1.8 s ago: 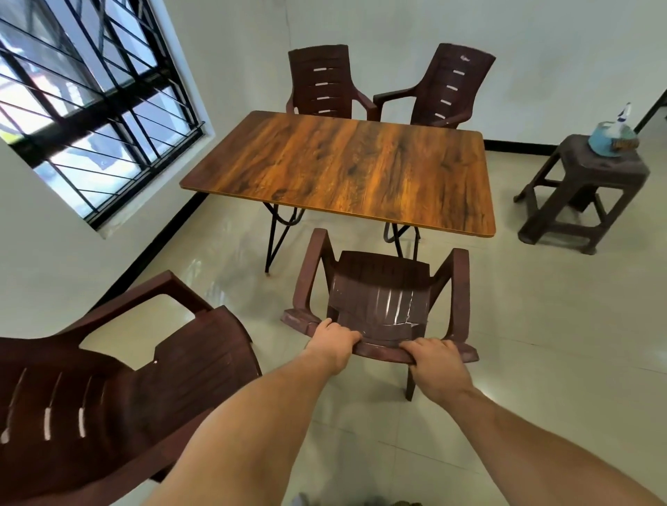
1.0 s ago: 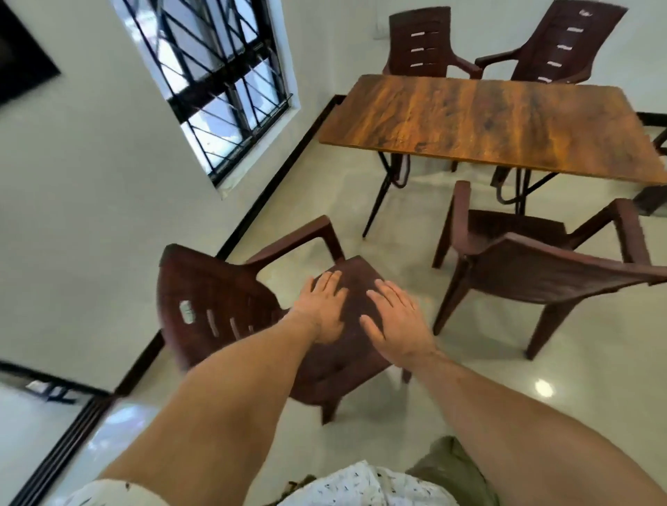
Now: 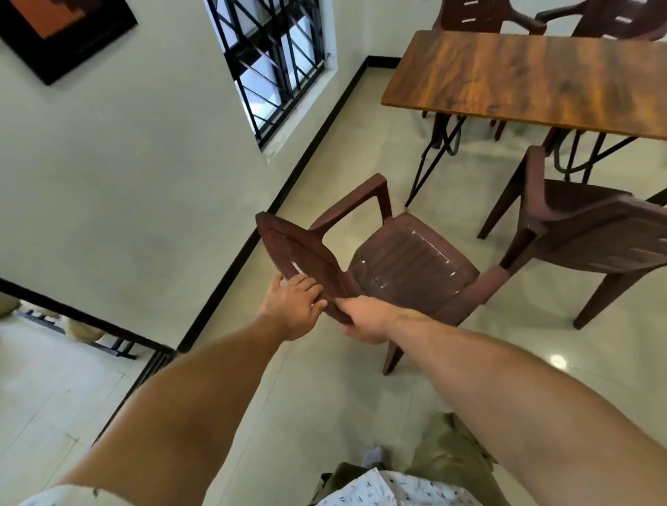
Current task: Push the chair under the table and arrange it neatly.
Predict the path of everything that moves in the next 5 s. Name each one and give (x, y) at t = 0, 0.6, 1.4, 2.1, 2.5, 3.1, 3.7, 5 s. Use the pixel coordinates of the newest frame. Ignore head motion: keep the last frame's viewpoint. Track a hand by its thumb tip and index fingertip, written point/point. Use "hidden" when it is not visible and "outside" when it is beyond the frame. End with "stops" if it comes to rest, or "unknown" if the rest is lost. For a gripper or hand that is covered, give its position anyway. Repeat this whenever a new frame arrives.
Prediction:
maroon plastic armchair: (589, 230) (589, 230) (589, 230) (588, 232) (593, 229) (606, 231) (598, 231) (598, 231)
maroon plastic armchair: (370, 266) (416, 222) (433, 193) (434, 198) (438, 195) (445, 198) stops
left hand: (328, 296)/(324, 285) (438, 225)/(454, 212) (481, 183)/(484, 182) (524, 182)/(527, 186) (534, 179)/(537, 183) (537, 189)/(542, 192) (566, 188)/(549, 170) (389, 103)/(391, 97)
right hand: (348, 326)/(343, 309) (499, 231)/(482, 224) (529, 176)/(521, 161) (639, 204)/(616, 195) (645, 197)/(623, 196) (649, 201)/(630, 200) (620, 199)/(637, 176) (395, 100)/(406, 95)

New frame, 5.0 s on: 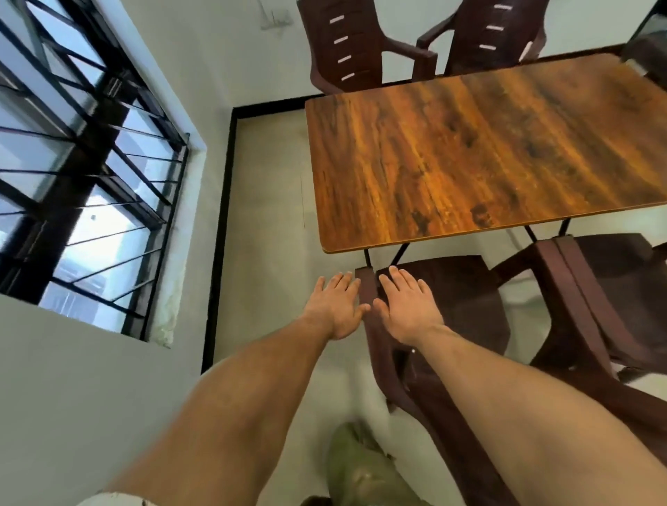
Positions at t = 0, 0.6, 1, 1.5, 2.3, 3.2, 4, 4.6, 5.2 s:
maroon plastic armchair: (349, 50) (349, 50) (349, 50) (349, 50) (351, 57) (357, 53) (395, 88) (399, 102) (380, 111)
left hand: (365, 297)/(355, 271) (318, 199)/(325, 183) (314, 148)/(334, 139) (309, 94)/(327, 90) (334, 5)/(342, 8) outside outside/(390, 10) outside/(394, 10) outside/(377, 3)
right hand: (374, 291)/(381, 267) (322, 197)/(337, 189) (324, 141)/(340, 138) (315, 85)/(331, 85) (336, 6)/(344, 10) outside outside/(366, 2) outside/(374, 4) outside

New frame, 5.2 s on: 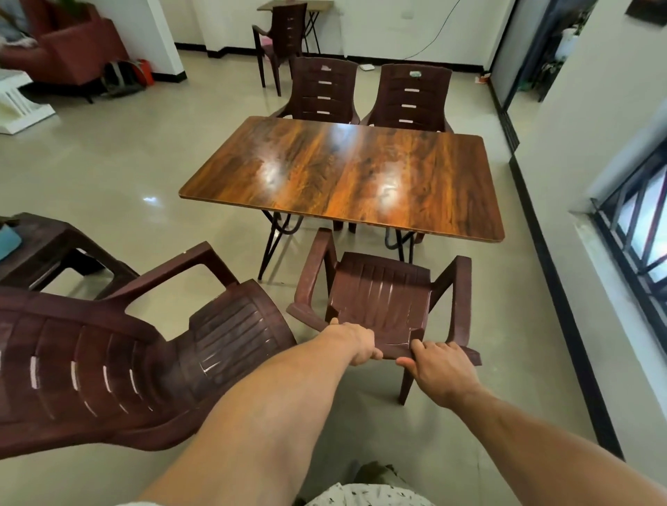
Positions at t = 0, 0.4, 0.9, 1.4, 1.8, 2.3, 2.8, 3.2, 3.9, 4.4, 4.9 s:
maroon plastic armchair: (156, 360) (156, 360) (156, 360) (156, 360) (183, 354) (184, 334) (216, 293) (224, 285) (240, 274) (237, 276) (239, 285)
left hand: (359, 347)/(374, 345) (380, 367)/(372, 358) (354, 338)/(346, 310) (139, 353)/(137, 336) outside outside (113, 318)/(125, 314) (142, 306)/(157, 303) (173, 295)/(183, 297) (192, 310)/(200, 299) (213, 308)/(222, 306)
right hand: (398, 356)/(413, 354) (416, 364)/(426, 358) (364, 335)/(371, 309) (123, 366)/(145, 340) outside outside (173, 326)/(173, 322) (153, 312)/(178, 307) (180, 298)/(201, 299) (184, 305)/(207, 285) (313, 326)/(303, 319)

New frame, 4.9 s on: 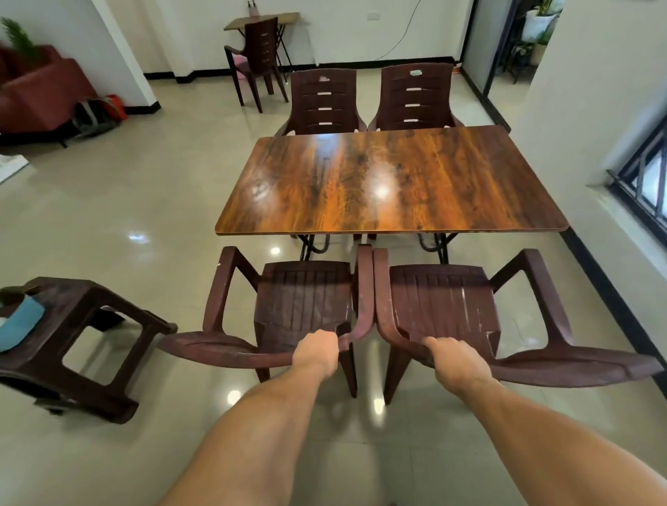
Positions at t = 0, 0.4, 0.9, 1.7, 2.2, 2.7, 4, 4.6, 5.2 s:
left hand: (322, 354)/(326, 349) (320, 362)/(326, 357) (335, 348)/(340, 344) (342, 366)/(347, 359) (343, 367)/(348, 360) (347, 369)/(350, 359) (349, 371)/(353, 361) (333, 347)/(319, 320) (187, 299)/(190, 279)
right hand: (443, 355)/(424, 348) (444, 355)/(426, 352) (453, 347)/(437, 344) (466, 353)/(449, 349) (468, 357)/(449, 354) (465, 355)/(448, 351) (460, 357)/(445, 355) (350, 325)/(363, 292) (197, 284)/(211, 265)

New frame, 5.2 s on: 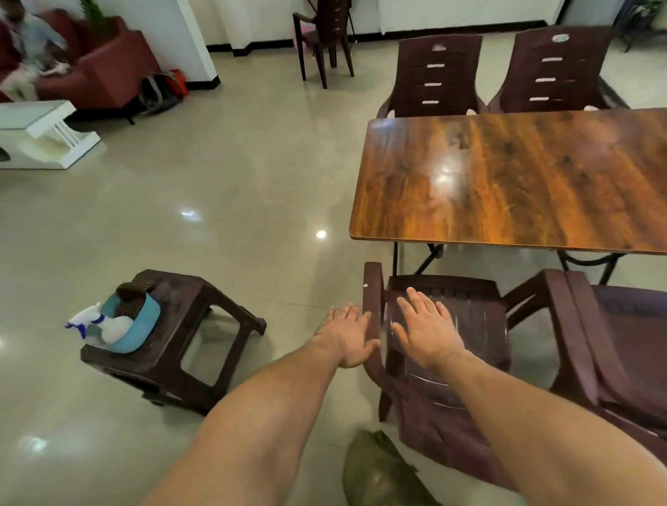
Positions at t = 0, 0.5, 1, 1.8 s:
left hand: (379, 336)/(367, 306) (344, 249)/(345, 234) (345, 186)/(361, 181) (352, 156)/(371, 161)
right hand: (394, 320)/(400, 293) (367, 239)/(379, 225) (351, 208)/(375, 204) (352, 166)/(370, 176)

